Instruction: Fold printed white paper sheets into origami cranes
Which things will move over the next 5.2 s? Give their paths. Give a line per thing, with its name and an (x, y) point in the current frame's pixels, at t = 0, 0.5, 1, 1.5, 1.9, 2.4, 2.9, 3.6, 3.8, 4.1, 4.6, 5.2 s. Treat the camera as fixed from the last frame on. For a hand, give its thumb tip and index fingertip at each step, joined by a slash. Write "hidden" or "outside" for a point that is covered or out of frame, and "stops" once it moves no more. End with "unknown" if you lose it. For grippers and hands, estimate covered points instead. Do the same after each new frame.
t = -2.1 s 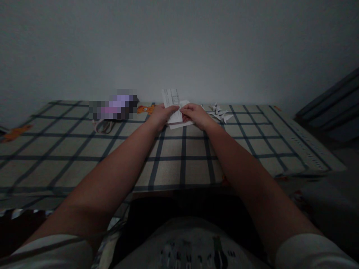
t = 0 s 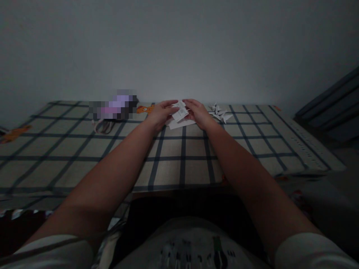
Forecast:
left hand: (178, 109)/(178, 102) (178, 104)/(177, 108) (177, 103)/(177, 108) (177, 102)/(176, 106) (177, 102)/(176, 105) (179, 107)/(177, 110) (180, 106)/(179, 109) (181, 106)/(179, 111) (180, 107)/(178, 110) (176, 106)/(175, 108) (171, 102)/(170, 105) (172, 101)/(171, 105)
right hand: (184, 103)/(182, 102) (181, 108)/(181, 108) (181, 105)/(184, 111) (181, 102)/(184, 110) (182, 103)/(183, 109) (181, 106)/(182, 109) (182, 106)/(184, 108) (185, 102)/(187, 104) (186, 101)/(187, 104) (184, 103)/(186, 105) (181, 104)/(182, 108) (185, 103)/(183, 103)

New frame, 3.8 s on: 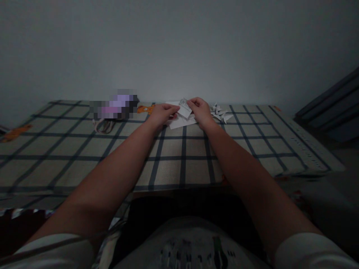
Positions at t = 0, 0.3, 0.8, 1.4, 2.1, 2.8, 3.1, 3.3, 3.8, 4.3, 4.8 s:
printed white paper sheet: (184, 109) (182, 109) (178, 107) (178, 108) (177, 110) (181, 106) (179, 106) (179, 104) (177, 102) (180, 98) (177, 101)
left hand: (181, 107)/(179, 110) (176, 106)/(176, 108) (172, 102)/(171, 104) (173, 101)/(172, 105) unknown
right hand: (186, 101)/(188, 104) (185, 103)/(186, 105) (182, 104)/(183, 108) (185, 103)/(183, 103) (184, 108)/(180, 102) (184, 104)/(185, 105) (182, 109)/(183, 107) (178, 110)/(180, 107) (179, 108)/(182, 101) (189, 102)/(190, 98) (189, 104)/(183, 101)

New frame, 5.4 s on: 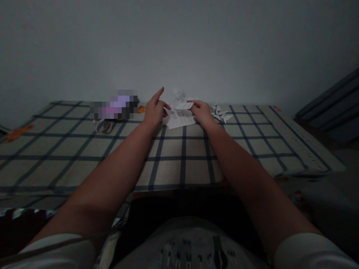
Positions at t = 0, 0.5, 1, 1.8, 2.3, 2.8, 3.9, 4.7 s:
left hand: (167, 100)/(164, 91) (172, 112)/(175, 103) (171, 104)/(169, 103) (169, 101)/(166, 100) (172, 107)/(167, 94) (171, 101)/(166, 104) (170, 104)/(167, 99) (172, 102)/(170, 101)
right hand: (190, 106)/(186, 102) (191, 106)/(187, 103) (189, 101)/(192, 102) (189, 100)/(194, 103) (187, 102)/(192, 105) (184, 102)/(188, 104) stops

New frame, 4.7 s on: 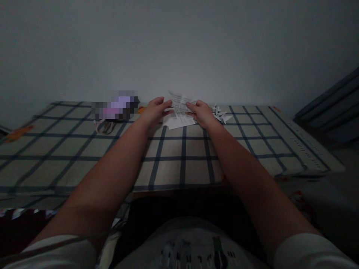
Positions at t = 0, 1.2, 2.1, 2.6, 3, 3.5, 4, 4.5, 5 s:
printed white paper sheet: (181, 105) (180, 103) (181, 102) (180, 100) (178, 101) (179, 97) (178, 97) (179, 98) (179, 102)
left hand: (172, 102)/(170, 102) (170, 98)/(168, 100) (173, 104)/(163, 89) (173, 105)/(165, 94) (173, 102)/(165, 92) (170, 97)/(164, 100) (170, 101)/(164, 98) (172, 102)/(167, 98) (173, 105)/(171, 104)
right hand: (185, 102)/(188, 104) (187, 98)/(189, 103) (192, 99)/(195, 100) (191, 94)/(195, 98) (189, 96)/(192, 98) (190, 95)/(196, 93) (187, 99)/(187, 103) (188, 100)/(193, 105) (183, 103)/(190, 90)

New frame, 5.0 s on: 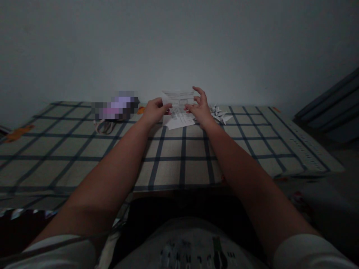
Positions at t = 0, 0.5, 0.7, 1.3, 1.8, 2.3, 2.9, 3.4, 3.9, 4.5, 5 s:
printed white paper sheet: (179, 102) (178, 104) (178, 107) (178, 107) (178, 109) (179, 110) (179, 110) (181, 103) (180, 106) (181, 101) (178, 101)
left hand: (173, 105)/(171, 105) (174, 107)/(172, 103) (175, 110)/(172, 109) (173, 110)/(171, 109) (173, 113)/(174, 110) (174, 115)/(175, 114) (173, 112)/(177, 108) (176, 107)/(173, 105) unknown
right hand: (183, 103)/(190, 90) (181, 107)/(182, 109) (181, 109)/(183, 114) (183, 112)/(186, 115) (188, 116)/(178, 112) (185, 115)/(179, 116) (182, 113)/(180, 107) (181, 104)/(185, 97) (180, 107)/(182, 107) (182, 102)/(189, 105) (182, 104)/(186, 105)

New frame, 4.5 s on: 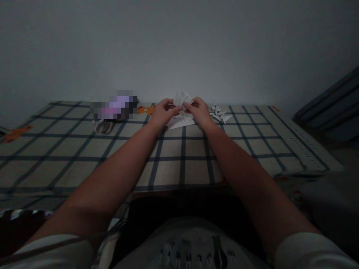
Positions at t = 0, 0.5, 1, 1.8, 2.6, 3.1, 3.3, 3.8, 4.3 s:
printed white paper sheet: (181, 101) (177, 101) (179, 103) (178, 105) (180, 110) (176, 105) (175, 105) (177, 106) (180, 108)
left hand: (182, 107)/(177, 105) (180, 106)/(176, 107) (179, 105)/(171, 97) (178, 105)/(169, 97) (176, 106)/(177, 104) (175, 103)/(173, 103) (174, 103)/(171, 103) (179, 111)/(176, 107) (180, 107)/(176, 104)
right hand: (182, 102)/(189, 105) (182, 104)/(185, 104) (181, 104)/(187, 97) (180, 105)/(183, 105) (180, 107)/(185, 105) (178, 107)/(180, 108) (179, 106)/(181, 111) (182, 102)/(186, 104) (180, 106)/(184, 107)

